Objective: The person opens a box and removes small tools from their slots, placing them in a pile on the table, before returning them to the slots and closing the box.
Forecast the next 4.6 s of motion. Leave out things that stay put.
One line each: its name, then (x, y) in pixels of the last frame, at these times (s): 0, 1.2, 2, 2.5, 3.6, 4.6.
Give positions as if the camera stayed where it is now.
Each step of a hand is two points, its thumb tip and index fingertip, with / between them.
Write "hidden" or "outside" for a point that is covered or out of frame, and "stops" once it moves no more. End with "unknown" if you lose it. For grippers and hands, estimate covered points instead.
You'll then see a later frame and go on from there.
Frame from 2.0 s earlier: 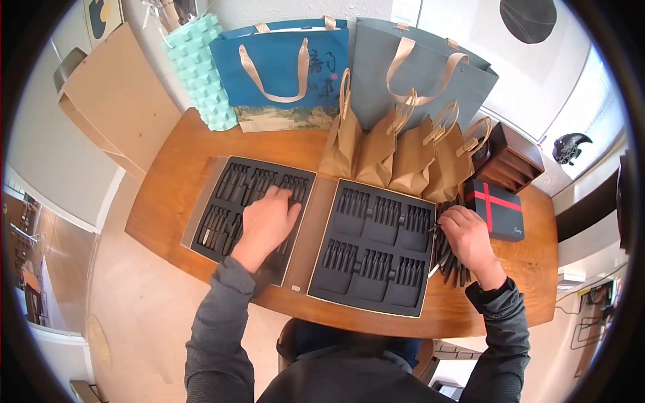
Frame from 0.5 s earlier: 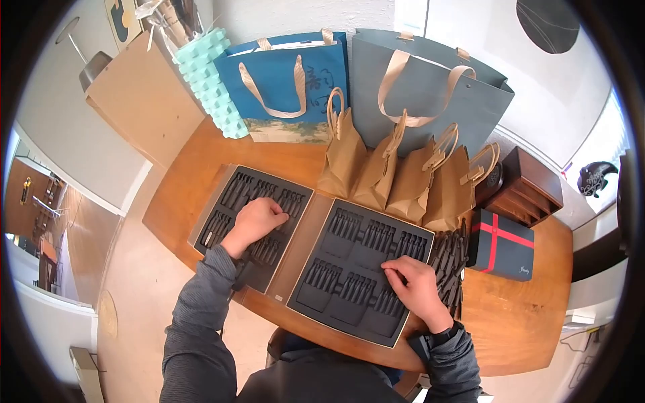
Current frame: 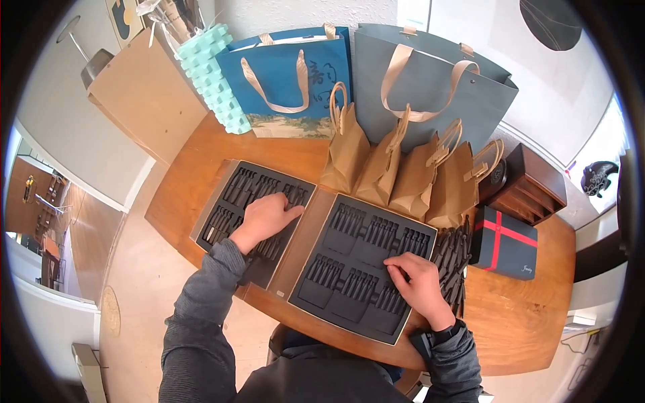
bunch of slim dark tools: (293, 198) (293, 197) (438, 241) (454, 245) hidden hidden
left hand: (301, 211)/(282, 210) (302, 206)/(284, 212) (424, 254)/(401, 251) (449, 259)/(425, 259) (274, 202)/(255, 201) (277, 201)/(264, 205)
right hand: (392, 268)/(390, 263) (391, 268)/(390, 263) (389, 281)/(389, 276) (384, 291)/(388, 286) (381, 279)/(379, 276) (381, 280)/(379, 277)

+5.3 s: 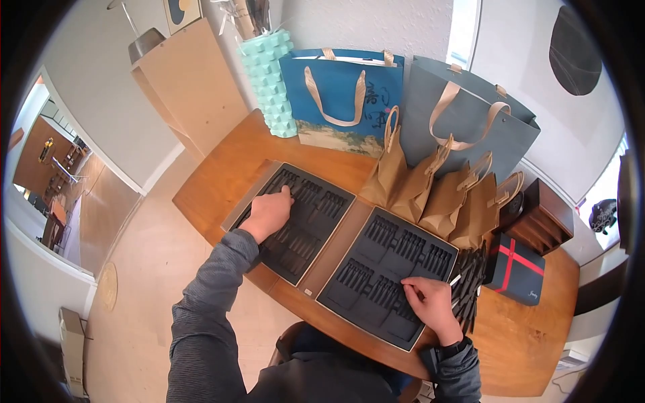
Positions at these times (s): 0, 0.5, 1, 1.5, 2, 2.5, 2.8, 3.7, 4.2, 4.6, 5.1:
bunch of slim dark tools: (292, 192) (305, 193) (319, 204) (328, 210) (329, 208) (332, 207) (331, 204) (478, 267) (481, 273) (481, 273) hidden
left hand: (290, 200)/(282, 199) (291, 201)/(285, 196) (302, 212)/(298, 209) (309, 215)/(303, 211) (312, 215)/(305, 213) (313, 211)/(308, 210) (315, 210)/(307, 208) (470, 281)/(446, 278) (462, 277)/(459, 269) (459, 280)/(469, 270) (383, 244)/(384, 239)
right hand: (408, 286)/(406, 283) (409, 285)/(407, 281) (409, 287)/(407, 283) (409, 288)/(408, 284) (411, 289)/(410, 284) (410, 288)/(408, 284) (411, 288)/(409, 285) (395, 309)/(400, 310) (394, 307)/(399, 309) (394, 307)/(398, 307) (397, 302)/(395, 297)

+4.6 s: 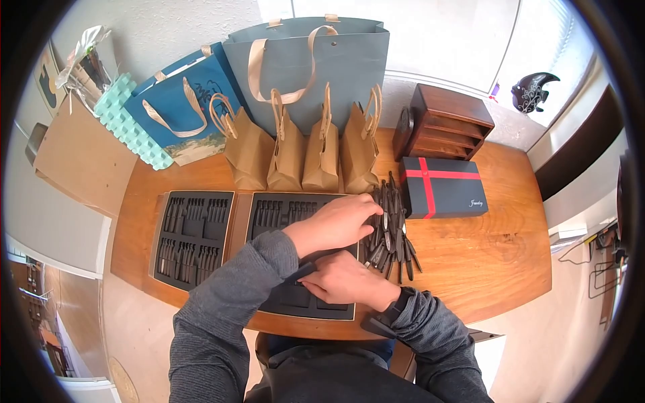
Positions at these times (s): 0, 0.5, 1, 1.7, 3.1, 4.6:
bunch of slim dark tools: hidden (182, 261) (182, 261) (184, 257) (187, 254) (170, 241)
left hand: (368, 229)/(376, 213) (261, 229)/(263, 223) (183, 263)/(179, 263) (194, 260)/(180, 262) (193, 260)/(183, 260) (175, 251)/(168, 250)
right hand: (308, 284)/(314, 282) (307, 278)/(302, 274) (308, 266)/(303, 262) (309, 263)/(302, 260) (307, 264)/(303, 260) (293, 276)/(289, 271)

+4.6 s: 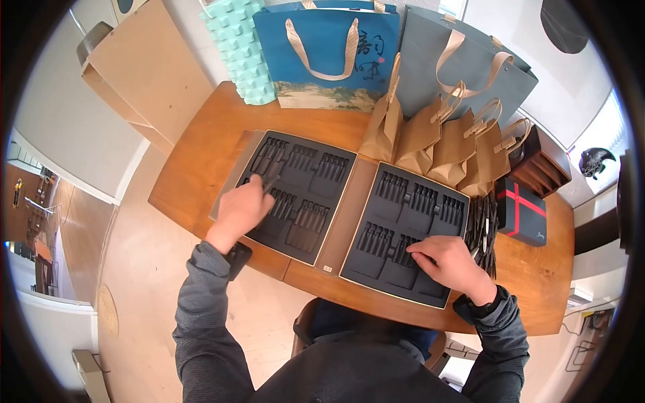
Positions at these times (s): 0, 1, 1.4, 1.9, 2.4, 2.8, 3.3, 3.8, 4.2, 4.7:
open brown case with black slotted trays: (348, 216) (348, 216) (348, 216) (348, 216) (348, 216) (348, 216) (347, 213) (356, 212) (394, 230) (431, 240)
bunch of slim dark tools: (268, 184) (268, 202) (327, 189) (488, 207) (491, 212) hidden hidden hidden hidden hidden
left hand: (268, 197)/(256, 194) (263, 208)/(252, 199) (326, 200)/(317, 191) (487, 218)/(473, 215) (481, 221)/(475, 214) (409, 208)/(405, 204) (348, 219)/(334, 221) (342, 223)/(333, 218) (376, 247)/(372, 236) (425, 259)/(425, 252)
right hand: (418, 256)/(415, 250) (447, 276)/(446, 267) (450, 271)/(449, 265) (478, 271)/(477, 267) (483, 267)/(481, 262) (475, 270)/(474, 267) (450, 270)/(458, 278) (463, 263)/(475, 274) (497, 275)/(508, 287) (528, 272)/(536, 278)

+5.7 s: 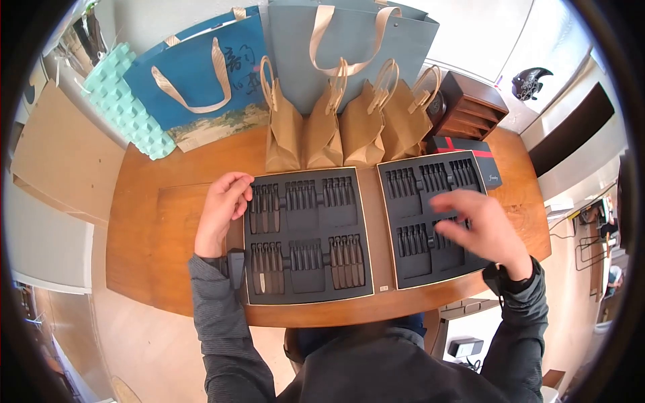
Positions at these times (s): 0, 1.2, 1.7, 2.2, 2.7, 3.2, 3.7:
bunch of slim dark tools: (347, 262) (349, 271) (347, 271) (347, 269) (350, 270) (356, 275) (356, 275)
left hand: (245, 178)/(251, 181) (314, 194)/(321, 199) (301, 197)/(306, 203) stops
right hand: (444, 226)/(439, 204) (352, 263)/(339, 258) (340, 265)/(334, 261) (348, 263)/(337, 260) (348, 267)/(341, 262) (356, 274)/(351, 268) (355, 272)/(352, 266)

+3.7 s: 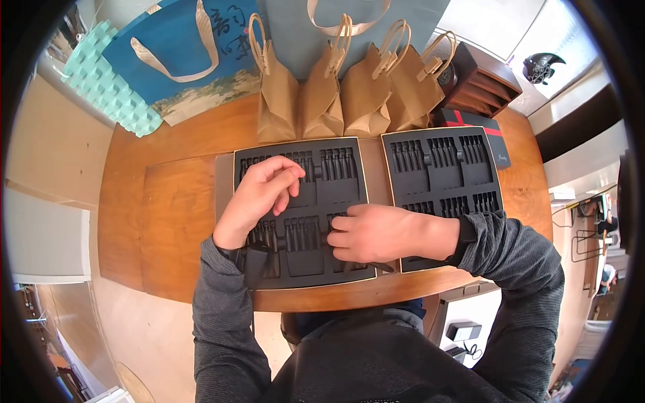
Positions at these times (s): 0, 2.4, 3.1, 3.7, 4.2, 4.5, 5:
bunch of slim dark tools: (357, 258) (361, 249) (362, 255) (353, 255) (355, 253) (360, 254) (320, 172)
right hand: (356, 254)/(352, 248) (377, 243)/(373, 237) (378, 254)/(367, 251) (373, 260)/(360, 253) (373, 256)/(365, 251) (372, 250)/(370, 248) (308, 189)/(312, 186)

